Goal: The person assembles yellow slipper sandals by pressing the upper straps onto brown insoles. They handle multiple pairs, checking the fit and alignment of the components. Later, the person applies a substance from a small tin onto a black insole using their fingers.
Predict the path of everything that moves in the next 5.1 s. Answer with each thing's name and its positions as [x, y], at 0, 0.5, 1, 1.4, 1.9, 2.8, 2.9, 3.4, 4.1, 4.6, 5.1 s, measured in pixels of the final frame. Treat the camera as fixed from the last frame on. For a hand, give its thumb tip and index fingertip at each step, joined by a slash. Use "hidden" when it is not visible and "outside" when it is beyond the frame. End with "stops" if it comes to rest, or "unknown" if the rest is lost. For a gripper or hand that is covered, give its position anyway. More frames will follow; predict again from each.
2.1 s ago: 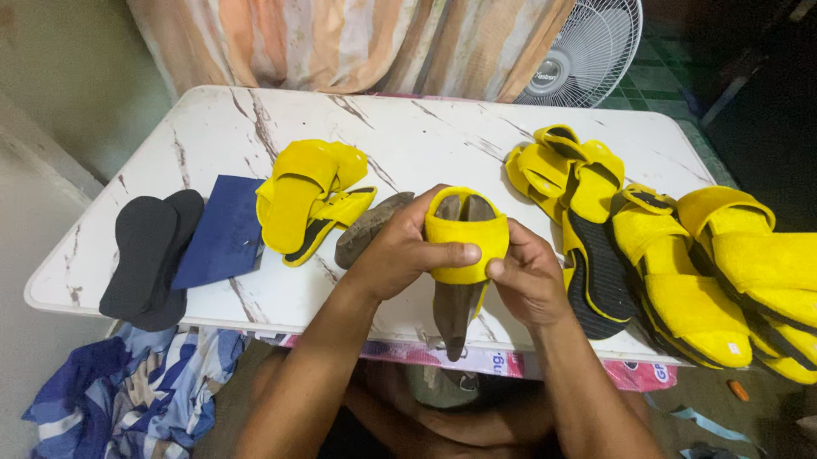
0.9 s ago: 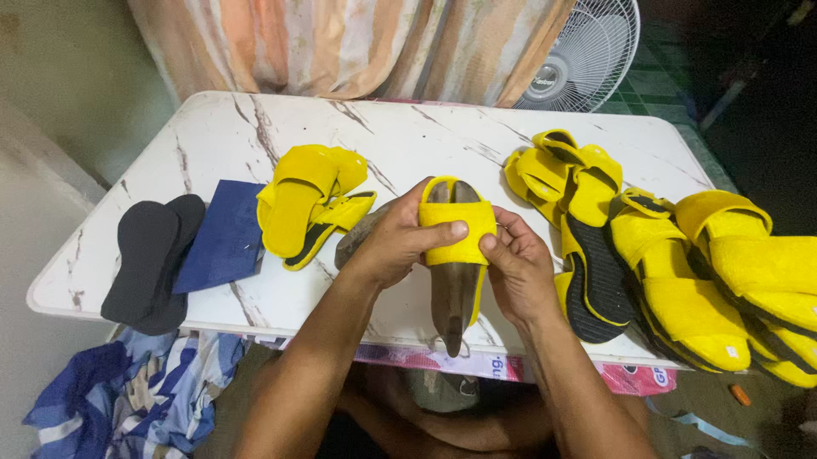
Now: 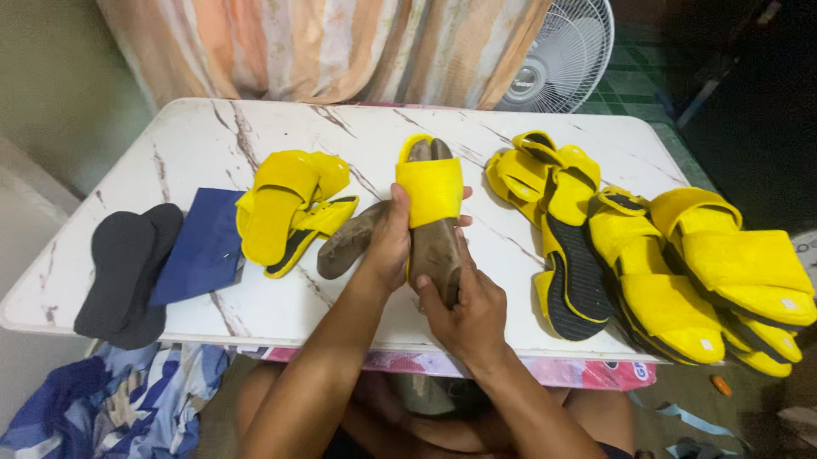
yellow slide slipper: [429, 198] [380, 203] [413, 229] [443, 255] [453, 240] [464, 240] [475, 245] [517, 257] [454, 258] [341, 238] [301, 266]
brown wooden shoe last: [435, 240] [486, 242] [482, 230] stops
left hand: [389, 189]/[446, 181] [320, 172]/[399, 163] [359, 189]/[437, 191] [404, 212]/[462, 234] [429, 246]/[438, 245] [451, 252]/[460, 250] [463, 251]/[473, 250] [508, 274]/[516, 262] [424, 276]/[432, 242] [260, 217]/[251, 192] [264, 225]/[240, 194]
right hand: [421, 282]/[459, 229] [479, 277]/[506, 254] [473, 249]/[498, 238] [482, 214]/[468, 229] [499, 209]/[477, 213] [525, 233]/[487, 219] [526, 240]/[498, 223] [560, 260]/[542, 238] [494, 229]/[488, 211] [384, 261]/[389, 246] [315, 321]/[322, 294]

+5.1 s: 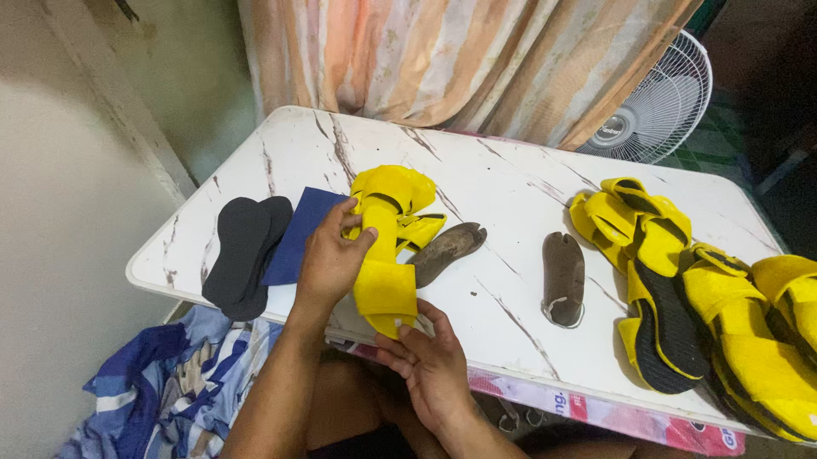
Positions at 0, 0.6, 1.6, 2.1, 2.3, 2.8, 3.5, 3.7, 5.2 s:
yellow slide slipper: [383, 274] [379, 255] [376, 230] [363, 240] stops
left hand: [372, 231]/[353, 200] [361, 223]/[356, 212] [378, 236]/[367, 204] [497, 240]/[491, 242] [550, 261]/[537, 257] [558, 272]/[544, 269] [556, 276]/[545, 274] [556, 280]/[546, 278] [553, 285]/[551, 280]
right hand: [404, 326]/[409, 303] [393, 301]/[401, 284] [409, 284]/[416, 260] [519, 268]/[537, 236] [562, 270]/[590, 241] [564, 283]/[591, 252] [575, 285]/[593, 251] [572, 287]/[588, 253] [557, 287]/[576, 253]

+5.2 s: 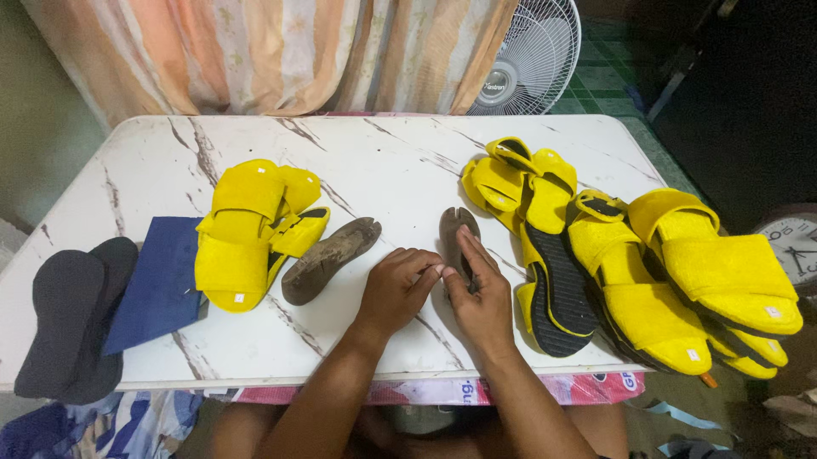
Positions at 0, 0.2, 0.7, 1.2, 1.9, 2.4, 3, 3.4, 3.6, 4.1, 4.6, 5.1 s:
brown wooden shoe last: [457, 246] [457, 246] [457, 246] [457, 246] [457, 246] [457, 246] [457, 246] [457, 246] [457, 246] [459, 247] [431, 249] [427, 246]
worn brown wooden shoe last: [331, 260] [331, 260] [331, 260] [331, 260] [331, 260] [331, 260] [331, 260] [331, 260] [331, 260] [329, 253] [349, 248] [372, 250]
left hand: [442, 270]/[440, 264] [440, 268]/[440, 263] [439, 270]/[438, 260] [438, 272]/[439, 262] [438, 270]/[436, 266] [438, 271]/[434, 269] [433, 269]/[435, 261] [435, 268]/[436, 263] [435, 268]/[433, 267] [318, 259]/[311, 242] [366, 266]/[350, 231] [414, 280]/[404, 233]
right hand: [447, 271]/[460, 231] [446, 272]/[459, 231] [446, 272]/[458, 232] [446, 273]/[459, 235] [444, 274]/[458, 234] [441, 273]/[456, 233] [441, 275]/[454, 233] [441, 273]/[455, 233] [441, 274]/[455, 233] [449, 276]/[484, 236] [428, 283]/[451, 243] [422, 291]/[441, 249]

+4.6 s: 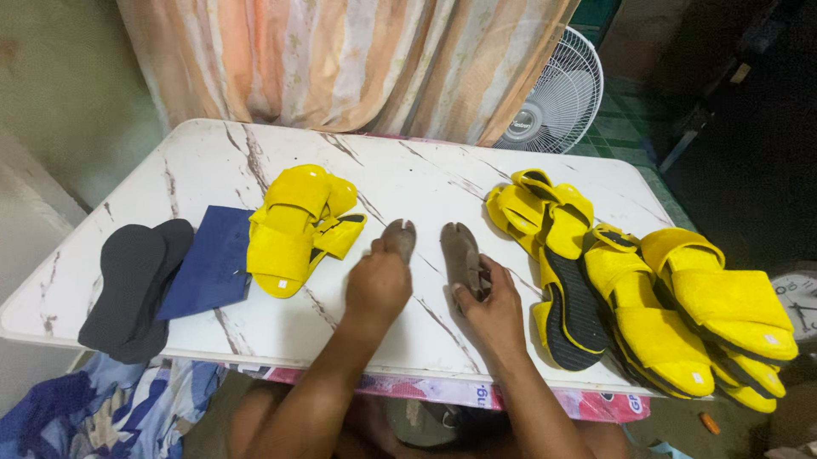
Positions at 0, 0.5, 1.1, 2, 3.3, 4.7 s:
brown wooden shoe last: [461, 260] [458, 257] [454, 257] [452, 256] [454, 256] [458, 215]
worn brown wooden shoe last: [396, 247] [420, 250] [419, 253] [418, 255] [419, 254] [425, 213]
left hand: [402, 269]/[391, 236] [447, 284]/[442, 241] [446, 288]/[421, 240] [426, 292]/[417, 261] [429, 298]/[416, 261] [429, 249]/[421, 217]
right hand: [458, 289]/[482, 256] [452, 296]/[472, 260] [448, 296]/[472, 253] [432, 309]/[440, 263] [435, 306]/[440, 262] [450, 248]/[453, 207]

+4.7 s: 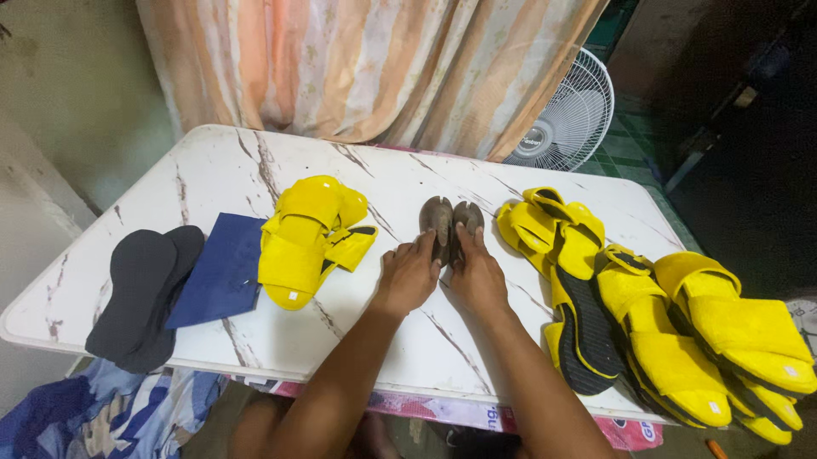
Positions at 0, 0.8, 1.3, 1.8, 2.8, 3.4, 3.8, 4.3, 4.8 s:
yellow slide slipper: [291, 261] [305, 266] [382, 264] [410, 278] [420, 280] [408, 278] stops
brown wooden shoe last: [468, 229] [459, 239] [459, 239] [459, 239] [471, 224] [502, 248] [518, 377] outside hidden
worn brown wooden shoe last: [435, 227] [426, 231] [426, 231] [426, 231] [444, 224] [481, 256] [501, 400] outside hidden
yellow slide slipper: [308, 208] [316, 206] [377, 212] [395, 226] [382, 230] stops
yellow slipper with black edging: [349, 249] [355, 240] [417, 227] [439, 236] [424, 235] stops
yellow slide slipper: [352, 207] [352, 207] [294, 215] [328, 235] stops
left hand: [437, 263]/[430, 230] [308, 235]/[278, 209] [367, 232]/[335, 219] [384, 243]/[357, 234] [440, 320]/[430, 264] [442, 325]/[435, 271] [463, 401]/[446, 374] outside outside
right hand: [459, 263]/[463, 222] [342, 253]/[334, 255] [404, 248]/[409, 233] [429, 264]/[444, 248] [449, 237]/[466, 238] [518, 270]/[498, 270] [581, 407]/[570, 383] outside outside

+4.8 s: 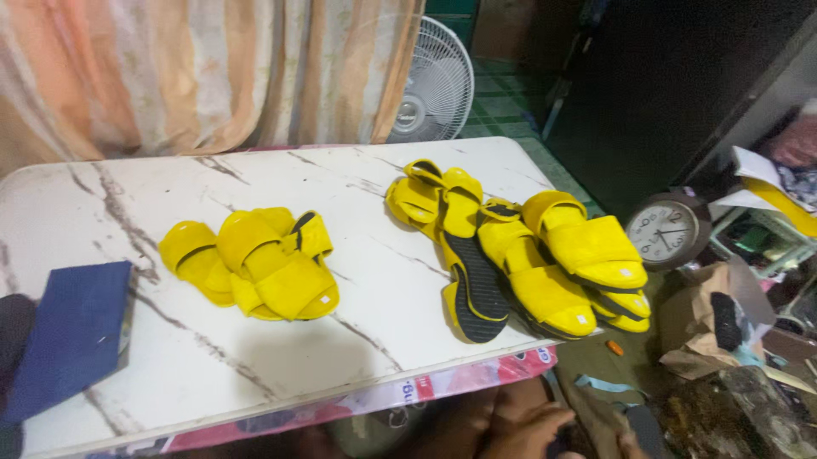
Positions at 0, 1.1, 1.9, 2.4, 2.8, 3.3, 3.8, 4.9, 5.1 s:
yellow slide slipper: [292, 283] [292, 283] [292, 283] [292, 283] [411, 282] [392, 278] [357, 269] [372, 284] [371, 284]
yellow slide slipper: [253, 245] [253, 245] [253, 245] [253, 245] [380, 238] [371, 239] [345, 228] [354, 236] [353, 236]
yellow slipper with black edging: [310, 238] [310, 238] [310, 238] [310, 238] [429, 241] [422, 239] [390, 229] [379, 222] [379, 222]
yellow slide slipper: [197, 260] [197, 260] [197, 260] [197, 260] [345, 222] [322, 222] [265, 214] stops
left hand: outside/[572, 413] outside [659, 428]/[660, 428] [447, 258]/[435, 240] [386, 237]/[356, 225] [367, 243]/[331, 225] [334, 260]/[326, 238] [345, 276]/[339, 259] [343, 275]/[336, 261]
right hand: [589, 387]/[575, 384] outside outside/[691, 449] [483, 284]/[491, 257] [425, 254]/[436, 241] [396, 260]/[425, 230] [339, 261]/[345, 235] [359, 252]/[367, 253] [358, 250]/[367, 244]

